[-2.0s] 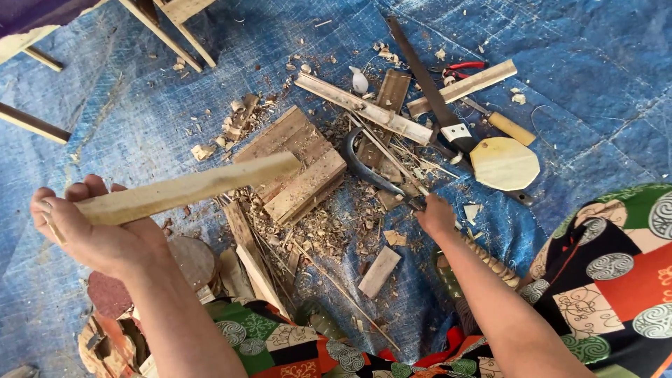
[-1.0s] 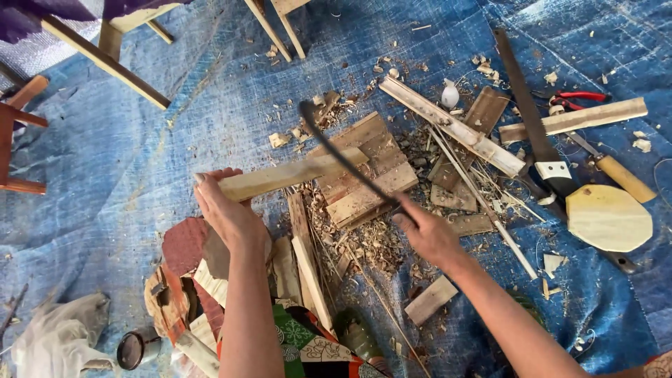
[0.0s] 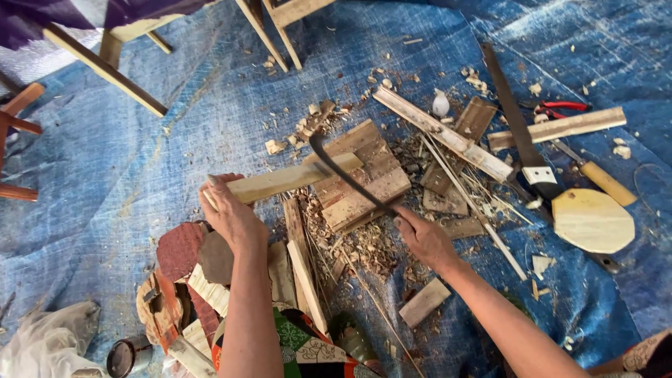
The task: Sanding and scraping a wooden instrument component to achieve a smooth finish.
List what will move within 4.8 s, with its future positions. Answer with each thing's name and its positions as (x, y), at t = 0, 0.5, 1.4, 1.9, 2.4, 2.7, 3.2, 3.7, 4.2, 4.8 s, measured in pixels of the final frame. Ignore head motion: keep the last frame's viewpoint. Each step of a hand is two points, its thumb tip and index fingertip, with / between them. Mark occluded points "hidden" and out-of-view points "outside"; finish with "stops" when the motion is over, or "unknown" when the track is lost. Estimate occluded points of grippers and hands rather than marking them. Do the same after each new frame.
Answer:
long pale wooden slat: (292, 177) (339, 190) (429, 243) (434, 245) (408, 250) stops
curved billhook knife: (360, 188) (509, 181) (444, 154) stops
yellow octagonal wooden plate: (593, 220) (593, 220) (621, 207) (477, 159) (430, 191) (421, 202) (409, 215) (393, 221) (335, 193) (362, 173)
left hand: (206, 178)/(219, 181) (255, 169)/(275, 170) (395, 201)/(382, 202) (408, 215)/(389, 202) (401, 198)/(389, 201) (397, 205)/(388, 207) (403, 216)/(370, 190) (439, 257)/(383, 188) (327, 210)/(337, 175) (354, 186)/(355, 175)
right hand: (401, 219)/(399, 204) (472, 219)/(484, 195) (587, 198)/(589, 190) (533, 150)/(535, 141) (481, 163)/(474, 156) (480, 161)/(461, 159) (446, 188)/(445, 173) (428, 196)/(433, 184) (386, 183)/(390, 177) (489, 180)/(491, 183)

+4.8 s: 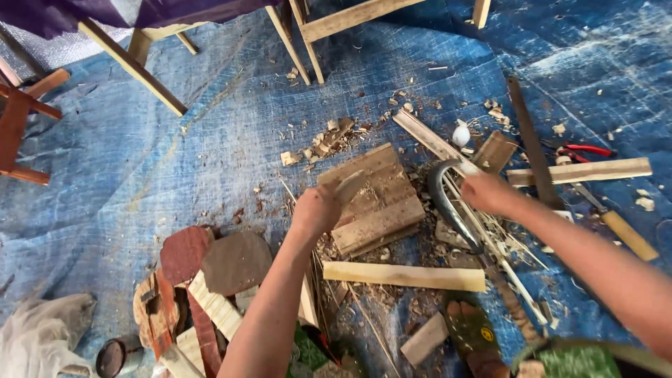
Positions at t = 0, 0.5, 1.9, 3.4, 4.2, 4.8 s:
curved billhook knife: (460, 225) (449, 204) (372, 178) (373, 177) (370, 173) (368, 174)
yellow octagonal wooden plate: (344, 190) (351, 178) (344, 183) stops
left hand: (338, 203)/(338, 193) (348, 188)/(346, 176) (343, 192)/(341, 182) stops
right hand: (465, 193)/(467, 195) (468, 236)/(476, 223) (407, 204)/(399, 189) stops

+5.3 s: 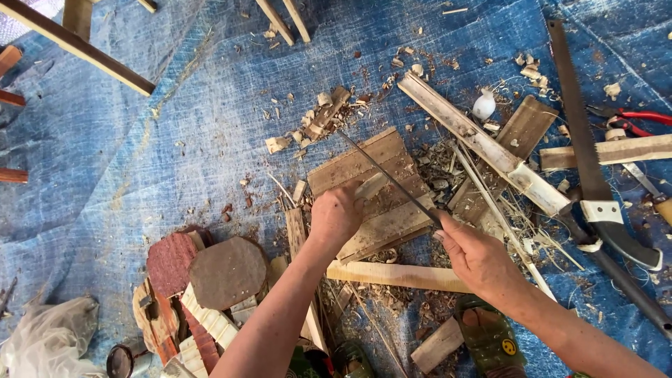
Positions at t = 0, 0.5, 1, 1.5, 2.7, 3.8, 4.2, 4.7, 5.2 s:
long pale wooden slat: (405, 276) (405, 276) (405, 276) (405, 276) (405, 276) (388, 304) (407, 307) stops
curved billhook knife: (397, 185) (397, 187) (398, 191) (397, 191) (488, 196) (508, 203) (496, 199) (545, 182) (567, 189)
yellow octagonal wooden plate: (365, 189) (365, 189) (365, 192) (366, 192) (330, 199) (355, 233) (357, 239) (383, 263) (470, 237)
left hand: (360, 205)/(360, 189) (360, 205)/(360, 187) (360, 206)/(361, 190) (360, 206)/(361, 190) (329, 203)/(324, 188) (343, 247)/(343, 226) (342, 257)/(346, 228) (373, 266)/(377, 249) (464, 247)/(462, 233)
right hand: (444, 237)/(434, 210) (443, 238)/(434, 211) (441, 236)/(434, 212) (444, 231)/(435, 208) (502, 230)/(505, 208) (411, 315)/(402, 284) (506, 236)/(517, 210) (550, 223)/(561, 211) (545, 246)/(540, 223)

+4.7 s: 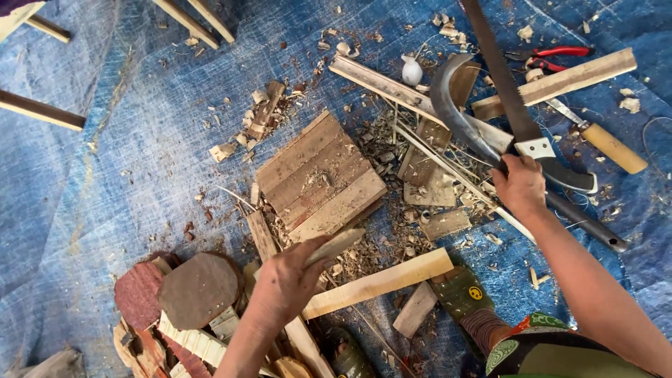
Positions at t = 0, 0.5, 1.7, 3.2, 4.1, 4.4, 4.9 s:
curved billhook knife: (470, 136) (473, 142) (485, 160) (474, 154) (489, 143) (476, 150) (468, 152)
yellow octagonal wooden plate: (334, 247) (417, 204) (423, 180) (429, 156) (424, 155) (422, 160) (415, 171)
left hand: (324, 252)/(326, 235) (413, 214)/(410, 201) (421, 191)/(413, 183) (426, 168)/(423, 152) (423, 171)/(416, 159) (418, 172)/(412, 158) (409, 182)/(408, 170)
right hand: (495, 173)/(502, 159) (488, 196)/(481, 175) (485, 204)/(477, 193) (486, 194)/(477, 186) (494, 183)/(483, 171) (486, 189)/(480, 181) (483, 191)/(475, 183)

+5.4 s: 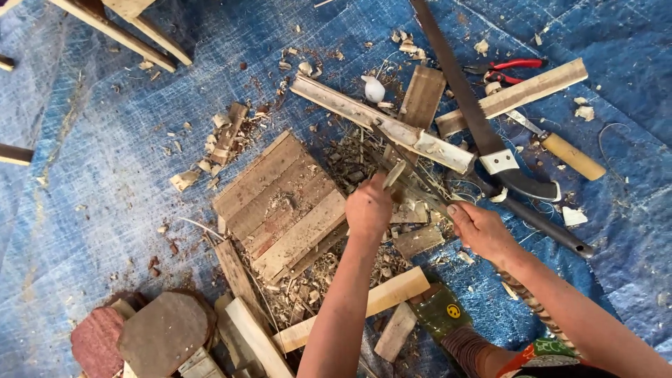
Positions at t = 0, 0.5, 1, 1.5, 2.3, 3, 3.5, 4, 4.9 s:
curved billhook knife: (423, 194) (427, 185) (427, 189) (429, 189) (418, 187) (476, 170) (466, 185) stops
yellow octagonal wooden plate: (392, 176) (394, 177) (392, 175) (393, 172) (388, 180) (343, 215) (346, 219) (343, 224) (347, 227)
thin bamboo stick: (436, 203) (436, 203) (436, 203) (436, 203) (436, 203) (436, 203) (417, 181) (488, 151) (494, 149)
flat dark brown plank: (413, 121) (413, 121) (413, 121) (413, 121) (413, 121) (413, 121) (413, 121) (413, 121) (405, 143)
left hand: (385, 193)/(381, 179) (390, 193)/(384, 179) (391, 188)/(384, 176) (389, 187)/(382, 176) (385, 192)/(378, 184) (337, 205)/(329, 205) (341, 208)/(333, 204) (335, 211)/(330, 217) (340, 215)/(331, 211)
right hand: (454, 210)/(447, 205) (458, 204)/(445, 190) (453, 207)/(443, 198) (457, 207)/(451, 198) (452, 211)/(444, 204) (495, 205)/(505, 183) (441, 205)/(431, 187) (446, 166)/(433, 144) (385, 197)/(382, 180)

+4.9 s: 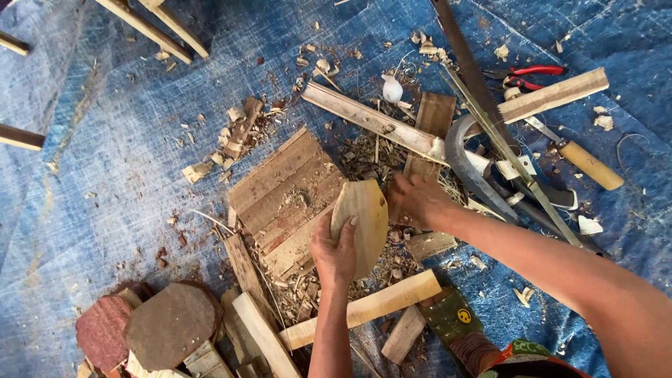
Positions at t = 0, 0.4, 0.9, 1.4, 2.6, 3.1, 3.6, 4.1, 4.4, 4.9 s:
curved billhook knife: (483, 190) (483, 190) (471, 185) (482, 197) (445, 211) (432, 201) (434, 194) (424, 195) (433, 201) (420, 200)
yellow octagonal wooden plate: (360, 228) (364, 226) (396, 190) (391, 198) (394, 197) (394, 197) (394, 190) (395, 193) stops
flat dark brown plank: (426, 147) (414, 157) (419, 164) stops
left hand: (354, 216)/(345, 211) (360, 217)/(352, 210) (396, 203)/(387, 195) (390, 208)/(376, 194) (389, 213)/(382, 208) (391, 209)/(384, 206) (390, 206)/(382, 201) stops
right hand: (396, 200)/(393, 184) (394, 225)/(389, 201) (481, 208)/(485, 190) (510, 227)/(522, 217) (475, 236)/(462, 229) (468, 231)/(456, 222) (472, 230)/(457, 217) (462, 228)/(453, 229) (466, 233)/(452, 223) (455, 230)/(448, 229)

